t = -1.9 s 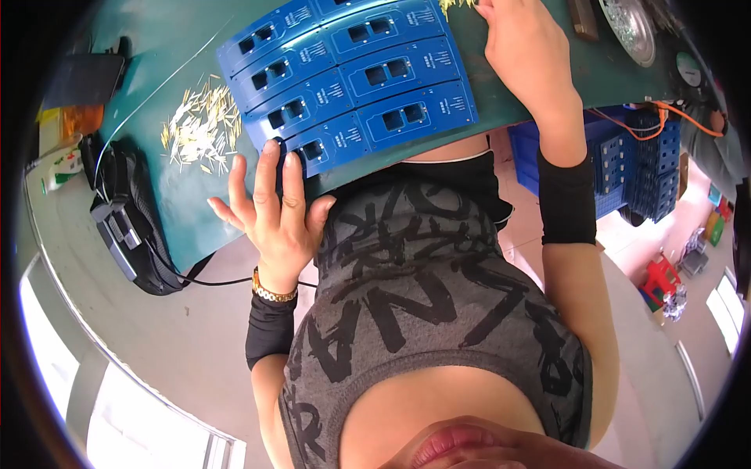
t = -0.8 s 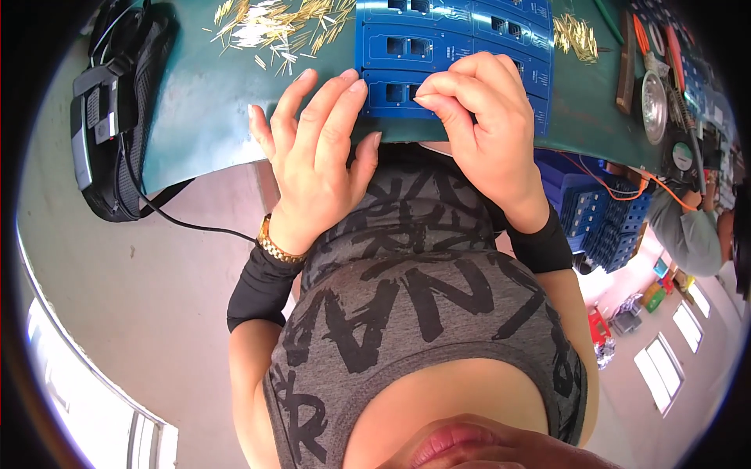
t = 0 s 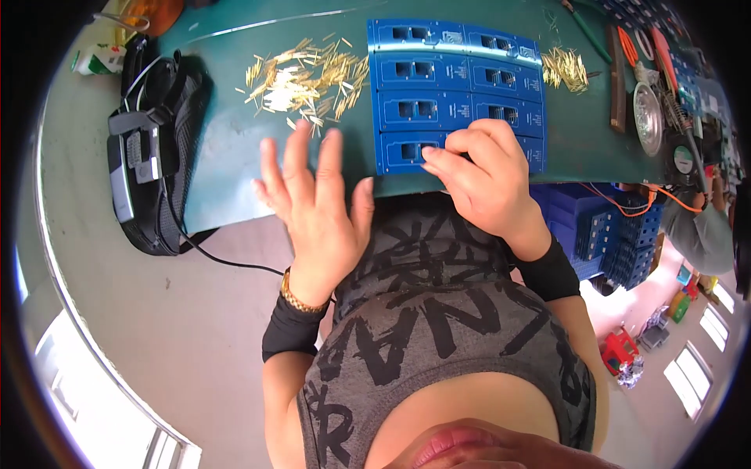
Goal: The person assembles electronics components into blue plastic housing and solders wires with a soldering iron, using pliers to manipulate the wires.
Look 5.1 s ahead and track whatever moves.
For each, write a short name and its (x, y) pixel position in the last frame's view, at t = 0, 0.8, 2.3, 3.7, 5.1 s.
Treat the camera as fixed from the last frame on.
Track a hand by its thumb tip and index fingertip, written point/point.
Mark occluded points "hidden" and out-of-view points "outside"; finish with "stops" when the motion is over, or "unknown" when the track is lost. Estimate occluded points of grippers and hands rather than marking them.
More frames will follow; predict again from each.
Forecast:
grey and orange soldering iron: (695, 152) (695, 152) (698, 178) (680, 185) (639, 109)
thin silver solder wire: (229, 29) (220, 47) (372, 4) (356, 25) (368, 29)
left hand: (362, 183)/(337, 135) (302, 39)/(300, 27) (499, 64)/(506, 62) (469, 78)/(482, 70) (485, 67)/(495, 60)
right hand: (434, 168)/(433, 151) (439, 194)/(431, 169) (695, 164)/(692, 154) (655, 173)/(659, 166) (580, 113)/(592, 103)

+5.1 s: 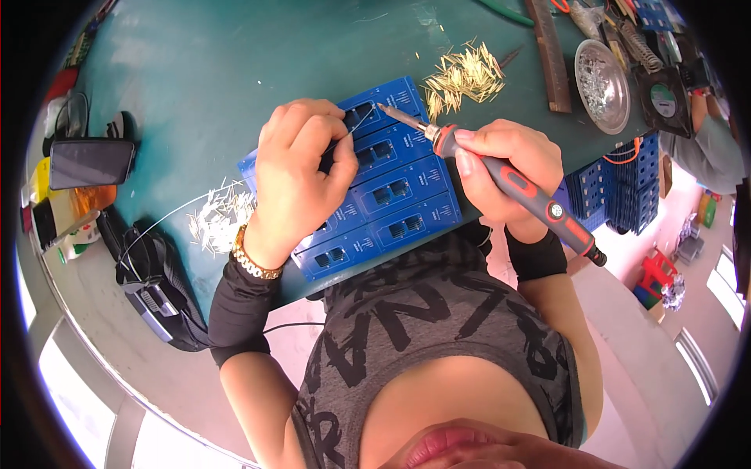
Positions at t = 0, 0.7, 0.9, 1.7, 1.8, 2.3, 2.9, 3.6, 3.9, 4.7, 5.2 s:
grey and orange soldering iron: (490, 171) (475, 180) (474, 185) (459, 195) (461, 189) (453, 179) (452, 183) (439, 210) (481, 209) (465, 235) (458, 240)
thin silver solder wire: (223, 188) (209, 200) (217, 198) (219, 199) (218, 197) (217, 198) (216, 200) (219, 198) (226, 201) (228, 210) (231, 205)
right hand: (454, 149)/(460, 140) (445, 160)/(444, 148) (450, 166)/(453, 153) (437, 178)/(430, 163) (438, 175)/(432, 161) (427, 158)/(422, 140) (424, 168)/(421, 152) (420, 189)/(412, 177) (467, 193)/(465, 179) (448, 218)/(445, 207) (439, 222)/(433, 214)

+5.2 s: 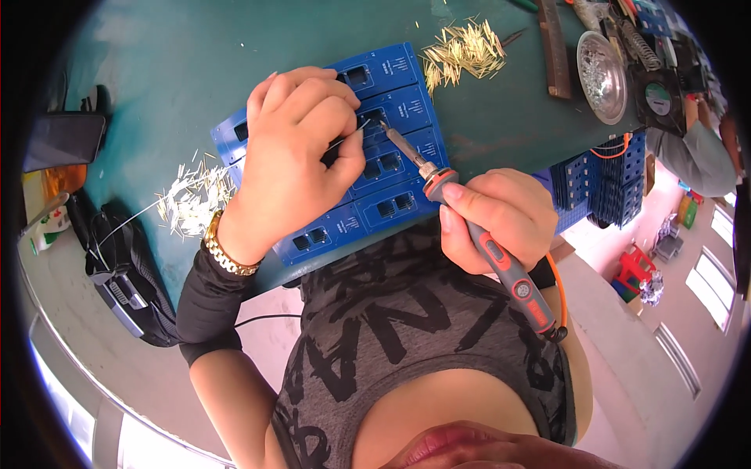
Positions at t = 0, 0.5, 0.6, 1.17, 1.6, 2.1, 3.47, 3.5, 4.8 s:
grey and orange soldering iron: (469, 220) (448, 212) (445, 214) (451, 225) (475, 193) (444, 166) (479, 244) (479, 244) (462, 250)
thin silver solder wire: (205, 178) (203, 175) (204, 174) (204, 168) (186, 180) (197, 218) (208, 199) stops
left hand: (342, 132)/(343, 131) (339, 128)/(340, 124) (340, 127)/(338, 122) (333, 141)/(325, 139) (336, 133)/(317, 120) (388, 184)/(375, 171) (315, 184)/(314, 184) (315, 184)/(313, 185) (306, 188)/(305, 186)
right hand: (444, 201)/(445, 189) (428, 191)/(422, 173) (425, 198)/(416, 180) (427, 204)/(423, 191) (421, 196)/(435, 169) (397, 170)/(404, 156) (461, 222)/(456, 213) (462, 222)/(456, 213) (442, 225)/(433, 214)

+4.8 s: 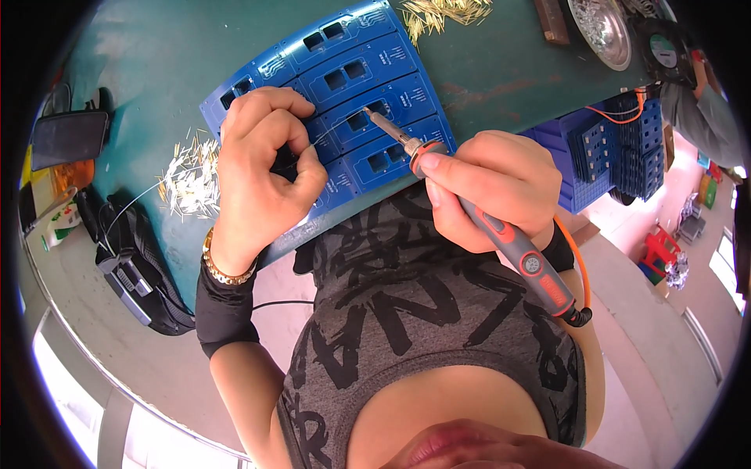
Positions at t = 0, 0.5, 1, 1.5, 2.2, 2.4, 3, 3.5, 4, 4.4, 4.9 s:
grey and orange soldering iron: (465, 199) (470, 212) (465, 212) (510, 227) (497, 248) (490, 248) (474, 242) (480, 246) (471, 256) (483, 249) (426, 267)
thin silver solder wire: (199, 171) (198, 173) (199, 182) (235, 185) (240, 184) (241, 184) (236, 185) (235, 186) (232, 188) (195, 202) (191, 212)
left hand: (297, 153)/(293, 149) (300, 161)/(293, 160) (298, 159)/(294, 155) (338, 171)/(336, 174) (336, 180)/(335, 178) (340, 178)/(339, 178) (325, 172)/(322, 176) (322, 180)/(319, 180) (325, 178)/(323, 179) (289, 198)/(281, 200) (285, 215)/(280, 217)
right hand: (441, 176)/(424, 156) (447, 186)/(440, 180) (451, 194)/(432, 179) (489, 210)/(489, 197) (477, 227)/(478, 223) (474, 230)/(471, 223) (454, 217)/(453, 213) (462, 225)/(456, 221) (461, 236)/(446, 230) (461, 229)/(459, 227) (401, 243)/(393, 242)

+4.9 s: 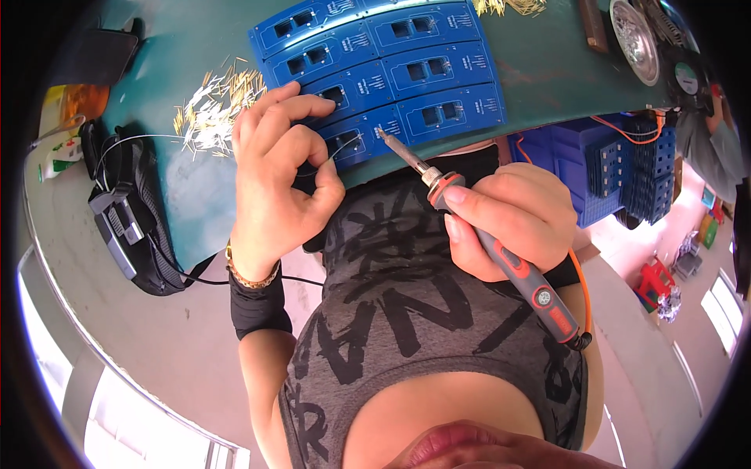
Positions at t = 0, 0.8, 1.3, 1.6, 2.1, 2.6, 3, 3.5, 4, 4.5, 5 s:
grey and orange soldering iron: (479, 227) (454, 231) (444, 236) (441, 226) (426, 216) (430, 207) (438, 214) (457, 205) (461, 197) (483, 161) (460, 153)
thin silver solder wire: (211, 142) (218, 145) (219, 141) (211, 136) (212, 121) (213, 110) (213, 111) (212, 114) (219, 99) (208, 80) (218, 76)
left hand: (315, 165)/(312, 163) (316, 169)/(310, 168) (319, 161)/(313, 160) (308, 154)/(301, 152) (314, 143)/(306, 142) (322, 130)/(315, 129) (322, 143)/(313, 140) (317, 144)/(311, 142) (351, 121)/(347, 111) (332, 84)/(323, 78) (349, 84)/(342, 77)
right hand: (449, 203)/(453, 192) (435, 205)/(428, 198) (428, 211)/(408, 202) (420, 203)/(414, 192) (408, 194)/(385, 180) (409, 191)/(399, 173) (419, 197)/(403, 181) (438, 191)/(421, 171) (439, 183)/(432, 166) (456, 145)/(452, 115) (432, 140)/(428, 111)

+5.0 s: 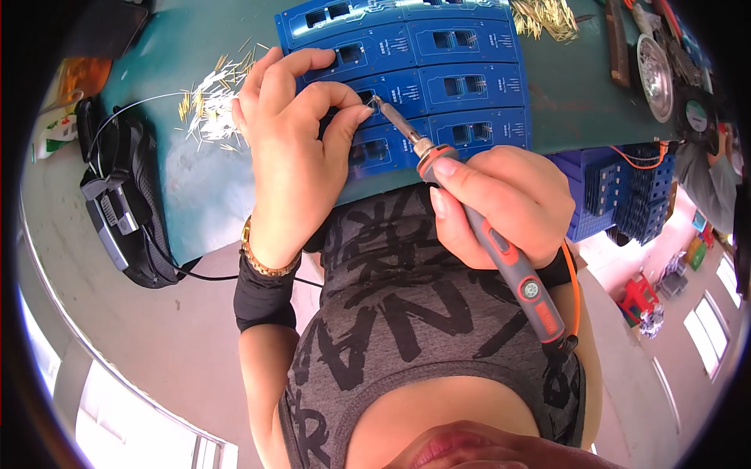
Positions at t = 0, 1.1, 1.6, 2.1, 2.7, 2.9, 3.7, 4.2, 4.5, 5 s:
grey and orange soldering iron: (467, 206) (480, 204) (481, 196) (466, 193) (501, 199) (490, 203) (474, 212) (496, 173) (453, 152) (505, 112)
thin silver solder wire: (216, 93) (215, 91) (214, 92) (218, 105) (232, 115) (233, 113) (221, 110) (213, 116) (199, 144) (198, 164)
left hand: (356, 111)/(349, 104) (342, 107)/(339, 103) (344, 106)/(340, 100) (357, 115)/(321, 67) (377, 132)/(353, 75) (375, 127)/(354, 66) (363, 135)/(295, 56) (366, 151)/(271, 66) (402, 187)/(252, 130) (319, 148)/(316, 131)
right hand: (439, 185)/(441, 164) (454, 181)/(454, 164) (451, 175)/(449, 156) (435, 169)/(432, 150) (471, 180)/(472, 160) (461, 180)/(458, 165) (451, 196)/(437, 176) (448, 188)/(463, 146) (391, 179)/(394, 151) (447, 113)/(470, 65)

